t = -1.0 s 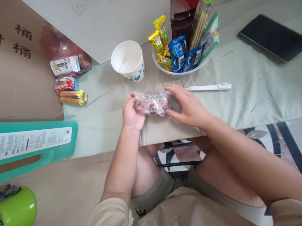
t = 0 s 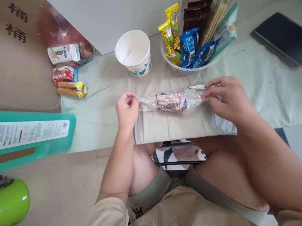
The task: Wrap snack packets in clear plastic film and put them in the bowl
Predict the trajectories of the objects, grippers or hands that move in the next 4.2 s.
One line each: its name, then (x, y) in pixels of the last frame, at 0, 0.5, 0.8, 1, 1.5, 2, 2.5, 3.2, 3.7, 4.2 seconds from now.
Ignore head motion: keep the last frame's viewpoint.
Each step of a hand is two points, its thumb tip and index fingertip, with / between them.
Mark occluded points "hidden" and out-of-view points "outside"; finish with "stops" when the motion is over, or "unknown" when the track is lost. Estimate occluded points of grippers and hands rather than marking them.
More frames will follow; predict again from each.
brown snack packet: (169, 102) (168, 100) (168, 107) (168, 107) (166, 98) (171, 111) outside outside (193, 30) (200, 29)
blue snack packet: (183, 100) (184, 98) (184, 106) (184, 106) (181, 98) (186, 74) (192, 40) (179, 54) stops
clear plastic film: (168, 102) (170, 102) (173, 120) (174, 124) (166, 125) (163, 119) (170, 115) (173, 112) (175, 111) (167, 124)
left hand: (137, 98)/(136, 96) (152, 107)/(152, 110) (158, 135)/(158, 135) (156, 126)/(159, 117) (154, 95)/(153, 99) (148, 91)/(144, 102) (149, 89)/(146, 97) (153, 87)/(149, 96) (156, 84)/(152, 95) (151, 106)/(147, 108)
right hand: (210, 96)/(202, 100) (199, 106)/(198, 110) (200, 129)/(192, 133) (200, 120)/(189, 115) (169, 118)/(155, 119) (171, 112)/(157, 101) (189, 48)/outside (202, 20)/outside (201, 33)/(199, 24) (188, 102)/(188, 104)

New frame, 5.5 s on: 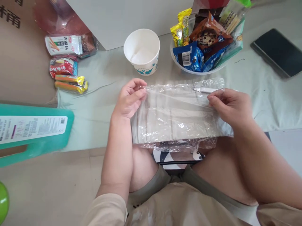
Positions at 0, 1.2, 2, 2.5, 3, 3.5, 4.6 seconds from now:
clear plastic film: (177, 114) (172, 111) (171, 114) (166, 115) (155, 118) (154, 124) (174, 102)
left hand: (149, 90)/(143, 86) (141, 94)/(133, 99) (141, 95)/(141, 105) (126, 83)/(137, 100) (142, 102)/(139, 99) (142, 109)/(137, 92) (166, 105)/(167, 98)
right hand: (209, 99)/(208, 103) (210, 100)/(212, 101) (205, 111)/(205, 102) (187, 116)/(182, 117) (183, 137)/(163, 130) (178, 153)/(174, 148) (184, 96)/(184, 100)

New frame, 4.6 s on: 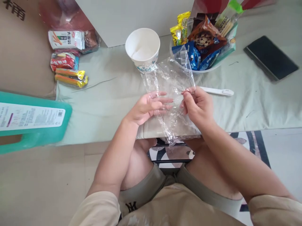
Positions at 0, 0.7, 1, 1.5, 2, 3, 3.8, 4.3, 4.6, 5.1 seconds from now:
clear plastic film: (171, 97) (167, 97) (167, 103) (170, 114) (172, 100) (167, 112) (124, 33) (141, 47) (142, 50) (142, 50)
white snack packets: (67, 40) (67, 40) (67, 40) (67, 40) (67, 40) (67, 40) (67, 40) (67, 40) (67, 40) (59, 41)
left hand: (163, 99)/(165, 94) (158, 101)/(157, 96) (155, 103)/(155, 105) (152, 106)/(159, 108) (165, 102)/(163, 100) (163, 103)/(163, 95) (125, 42)/(123, 38) (142, 37)/(142, 19) (90, 73)/(95, 89) (87, 84)/(84, 92)
right hand: (181, 92)/(181, 96) (177, 98)/(173, 94) (179, 102)/(177, 103) (188, 99)/(189, 91) (180, 103)/(183, 97) (172, 119)/(177, 122) (168, 100)/(167, 99) (165, 97)/(162, 100) (154, 107)/(153, 107) (81, 59)/(64, 45)

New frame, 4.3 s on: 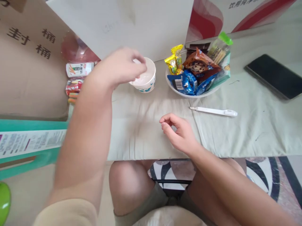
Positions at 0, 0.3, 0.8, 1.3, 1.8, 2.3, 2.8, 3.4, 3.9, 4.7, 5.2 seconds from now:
white craft knife: (214, 111) (214, 111) (214, 111) (214, 111) (214, 111) (214, 111) (198, 116) (169, 125) (187, 121) (212, 113) (212, 113)
white snack packets: (80, 69) (80, 69) (73, 73) (79, 76) (119, 116) (150, 114) (164, 116) (161, 117) (151, 114) (167, 127) (170, 128)
clear plastic film: hidden hidden (67, 75) (74, 77) (119, 119) (153, 114) (166, 115) (164, 116) (153, 112) (160, 124) (162, 123)
left hand: (140, 71)/(139, 58) (94, 107)/(97, 121) (94, 108)/(90, 117) (91, 108)/(89, 117) (85, 110)/(86, 116) (154, 117)/(150, 107) (163, 127)/(164, 112) (164, 127)/(157, 115) (150, 116)/(141, 110) (144, 120)/(143, 117) (143, 119)/(143, 114)
right hand: (163, 124)/(160, 126) (153, 131)/(152, 131) (91, 86)/(78, 76) (89, 79)/(86, 77) (129, 117)/(129, 116) (184, 122)/(184, 117) (194, 124)/(194, 126) (163, 132)/(168, 142) (183, 128)/(184, 134) (188, 128)/(178, 124) (195, 131)/(191, 120)

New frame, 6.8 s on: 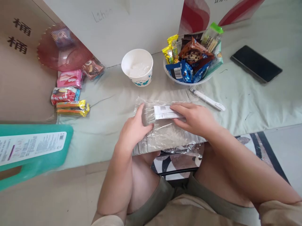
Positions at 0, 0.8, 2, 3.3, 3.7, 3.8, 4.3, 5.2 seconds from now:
white snack packets: (170, 112) (197, 45) (200, 55) stops
clear plastic film: (166, 129) (168, 126) (168, 125) (187, 119) (180, 116) (180, 115) (182, 121) (182, 127)
left hand: (151, 124)/(144, 104) (150, 124)/(145, 106) (151, 125)/(142, 103) (157, 133)/(157, 135) (151, 113)/(148, 116) (150, 112)/(148, 116) (152, 116)/(149, 119) (160, 121)/(156, 104)
right hand: (175, 117)/(170, 109) (200, 62)/(211, 46) (194, 148)/(189, 144) (236, 132)/(232, 135) (223, 130)/(218, 125) (221, 128)/(217, 129) (215, 121)/(221, 115) (197, 133)/(197, 107)

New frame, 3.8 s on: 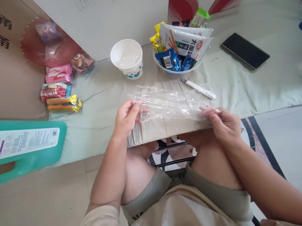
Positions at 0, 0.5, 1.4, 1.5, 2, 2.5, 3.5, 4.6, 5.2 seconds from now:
clear plastic film: (171, 104) (173, 111) (173, 117) (172, 123) (159, 134) (161, 102) (165, 115) (154, 104) (156, 113)
left hand: (141, 103)/(139, 107) (144, 108)/(142, 111) (152, 112)/(147, 95) (151, 115)/(146, 97) (146, 118)/(138, 96) (153, 104)/(152, 103) (144, 108)/(146, 110) (146, 106)/(142, 102) (142, 107)/(141, 108)
right hand: (209, 114)/(206, 116) (205, 109)/(211, 103) (187, 120)/(186, 95) (171, 120)/(169, 91) (155, 125)/(154, 119) (159, 99)/(168, 93) (170, 96)/(178, 100) (159, 107)/(165, 109) (164, 102)/(168, 102)

